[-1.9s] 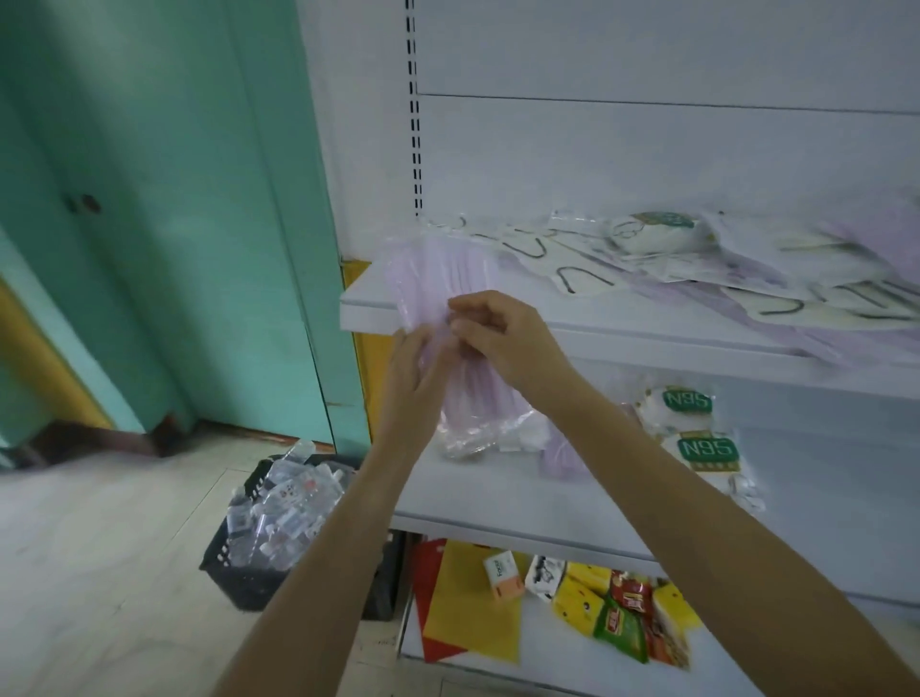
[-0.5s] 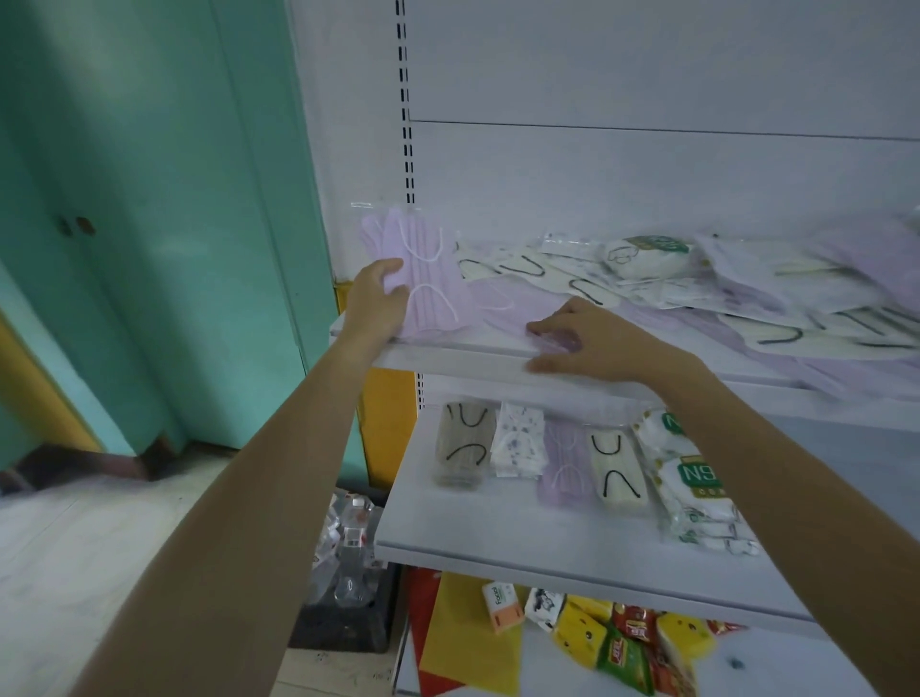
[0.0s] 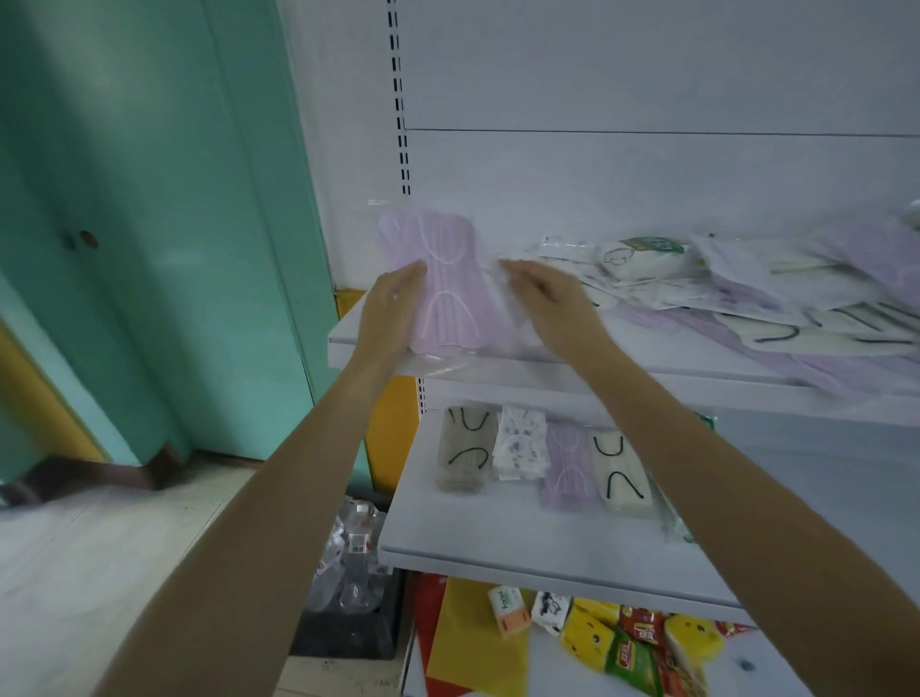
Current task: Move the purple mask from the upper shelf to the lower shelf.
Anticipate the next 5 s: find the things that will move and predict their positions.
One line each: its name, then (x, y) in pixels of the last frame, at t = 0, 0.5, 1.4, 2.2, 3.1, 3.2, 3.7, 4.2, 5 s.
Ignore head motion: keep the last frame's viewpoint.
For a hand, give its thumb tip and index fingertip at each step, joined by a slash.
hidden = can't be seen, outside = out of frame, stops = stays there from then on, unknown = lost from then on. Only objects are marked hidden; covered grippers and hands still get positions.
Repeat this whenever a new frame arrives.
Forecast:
stack of purple masks: (444, 283) (478, 409) (583, 461) (576, 455) (582, 462) stops
stack of purple masks: hidden hidden hidden hidden hidden hidden (729, 339) (710, 313) (737, 294)
left hand: (425, 267)/(424, 267) (457, 438)/(452, 386) (575, 481)/(567, 461) (510, 478)/(505, 455) (647, 451)/(644, 427) (701, 419)/(694, 398) (704, 349)/(684, 359) (685, 303)/(708, 281) (727, 294)/(703, 272)
right hand: (512, 274)/(494, 264) (510, 446)/(501, 386) (621, 502)/(618, 469) (582, 484)/(580, 451) (759, 508)/(718, 469) (815, 470)/(779, 428) (799, 375)/(770, 361) (818, 320)/(794, 310) outside

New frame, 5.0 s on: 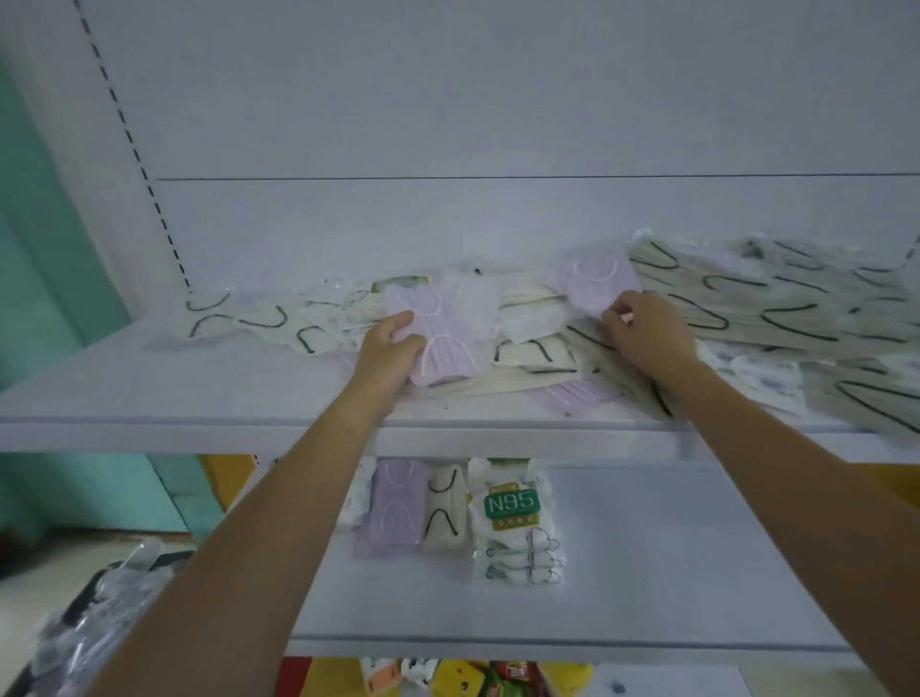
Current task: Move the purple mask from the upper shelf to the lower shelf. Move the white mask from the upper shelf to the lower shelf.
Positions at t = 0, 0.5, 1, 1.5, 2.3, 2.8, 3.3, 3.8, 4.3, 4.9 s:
stack of purple masks: (436, 333) (427, 325) (402, 326) (409, 326) (414, 322) (392, 259) (270, 522) (351, 540) (386, 497) (376, 510)
left hand: (418, 334)/(410, 313) (406, 348)/(389, 307) (378, 349)/(376, 314) (398, 309)/(407, 311) (409, 337)/(387, 307) (367, 309)/(314, 242) (246, 573)/(220, 510) (319, 589)/(332, 564) (331, 547)/(334, 529) (300, 553)/(322, 528)
right hand: (611, 306)/(613, 311) (465, 316)/(459, 322) (456, 343)/(472, 327) (479, 322)/(479, 323) (451, 375)/(432, 366) (454, 318)/(474, 265) (311, 601)/(330, 518) (383, 606)/(383, 572) (411, 520)/(410, 520) (371, 588)/(370, 545)

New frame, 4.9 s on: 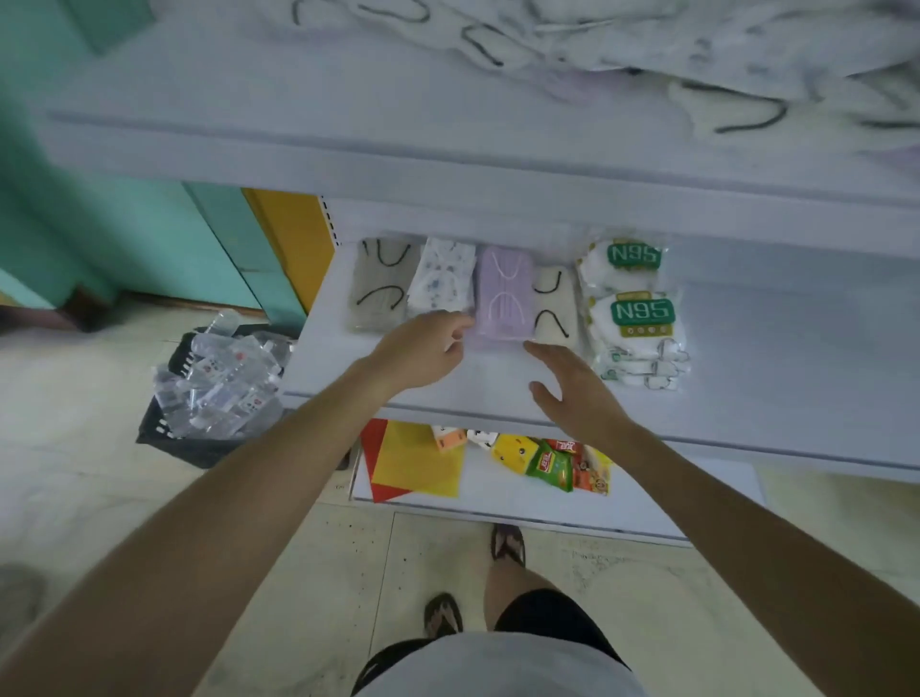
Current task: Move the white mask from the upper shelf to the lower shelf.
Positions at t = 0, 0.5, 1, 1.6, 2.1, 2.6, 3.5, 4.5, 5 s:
stack of white masks with black loops: (747, 112) (747, 112) (747, 112) (627, 93) (383, 28) outside outside outside outside
left hand: (457, 340)/(470, 316) (678, 34)/(692, 23) (568, 69)/(573, 53) outside (402, 34)/outside outside outside outside outside
right hand: (532, 381)/(525, 339) (696, 180)/(662, 144) (690, 133)/(687, 99) (475, 172)/(481, 130) (275, 94)/(257, 78) (431, 11)/(442, 37) (423, 13)/(457, 7) (407, 8)/(410, 17) outside

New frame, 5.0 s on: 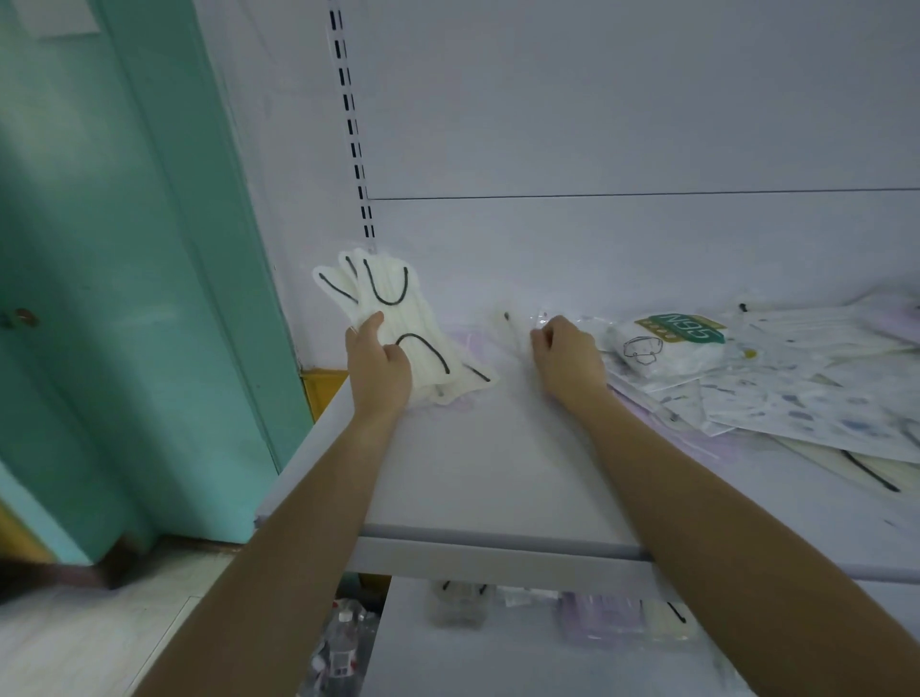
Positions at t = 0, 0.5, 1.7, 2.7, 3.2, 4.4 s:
stack of white masks with black loops: (398, 328) (445, 323) (448, 320) (497, 330) outside (664, 563)
left hand: (380, 345)/(374, 311) (430, 349)/(419, 310) (428, 351)/(415, 308) (473, 372)/(445, 280) outside/(716, 622) (623, 582)/(612, 580)
right hand: (541, 327)/(544, 344) (506, 327)/(499, 322) (530, 350)/(556, 324) (539, 348)/(560, 287) outside/(882, 649) (682, 631)/(671, 618)

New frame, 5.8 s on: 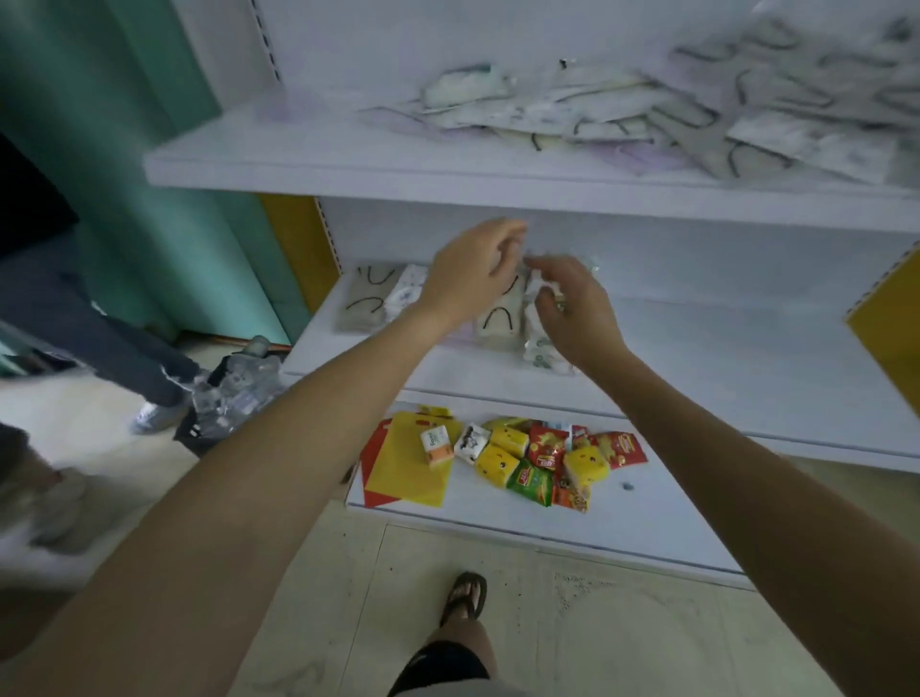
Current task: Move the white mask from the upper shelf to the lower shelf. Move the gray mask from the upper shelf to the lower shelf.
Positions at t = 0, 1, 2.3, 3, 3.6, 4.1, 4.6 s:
stack of gray masks with black loops: hidden (691, 111) (781, 95) (774, 69) (740, 63) (766, 66) (742, 23)
left hand: (510, 241)/(522, 224) (641, 87)/(649, 79) (742, 77)/(733, 15) (753, 47)/(715, 35) (708, 84)/(696, 40) (745, 79)/(740, 76) (697, 71)/(698, 24)
right hand: (546, 291)/(527, 261) (693, 85)/(676, 82) (826, 54)/(824, 40) (801, 73)/(781, 81) (876, 55)/(858, 74) (798, 104)/(786, 74) (778, 108)/(780, 73)

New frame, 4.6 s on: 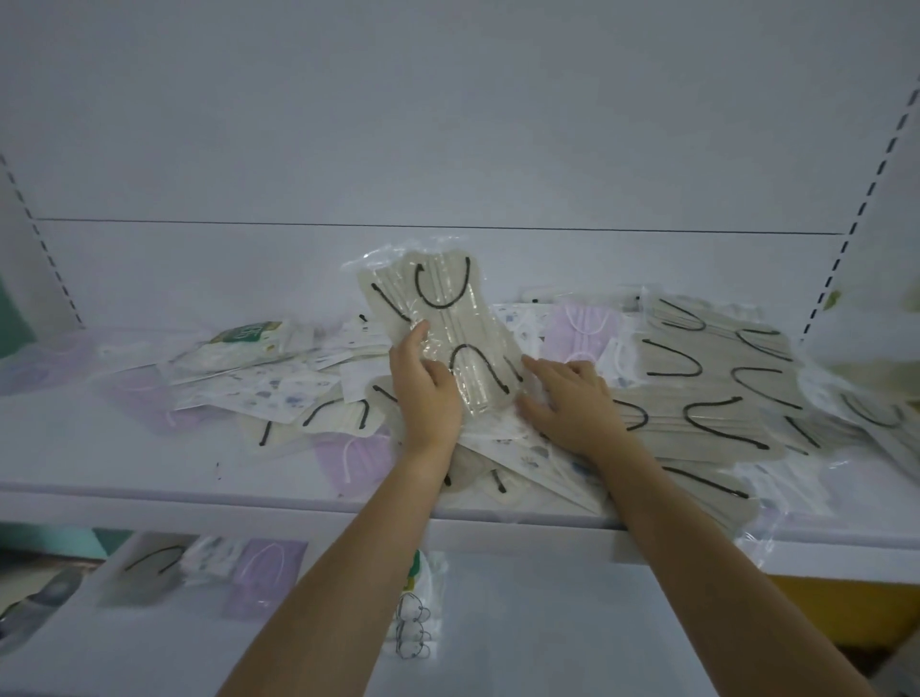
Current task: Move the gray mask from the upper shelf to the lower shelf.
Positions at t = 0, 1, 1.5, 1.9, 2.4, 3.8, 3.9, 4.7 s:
stack of gray masks with black loops: (448, 328) (421, 346) (467, 344) (465, 340) (500, 334) (320, 329) (305, 340) (162, 380)
left hand: (425, 361)/(421, 320) (415, 377)/(391, 336) (451, 371)/(432, 330) (450, 368)/(434, 326) (479, 366)/(475, 327) (314, 369)/(314, 326) (296, 376)/(296, 337) (154, 420)/(131, 361)
right hand: (520, 389)/(523, 352) (566, 345)/(565, 351) (570, 368)/(580, 368) (572, 395)/(575, 393) (594, 367)/(591, 332) (419, 461)/(420, 411) (413, 451)/(414, 419) (217, 386)/(264, 324)

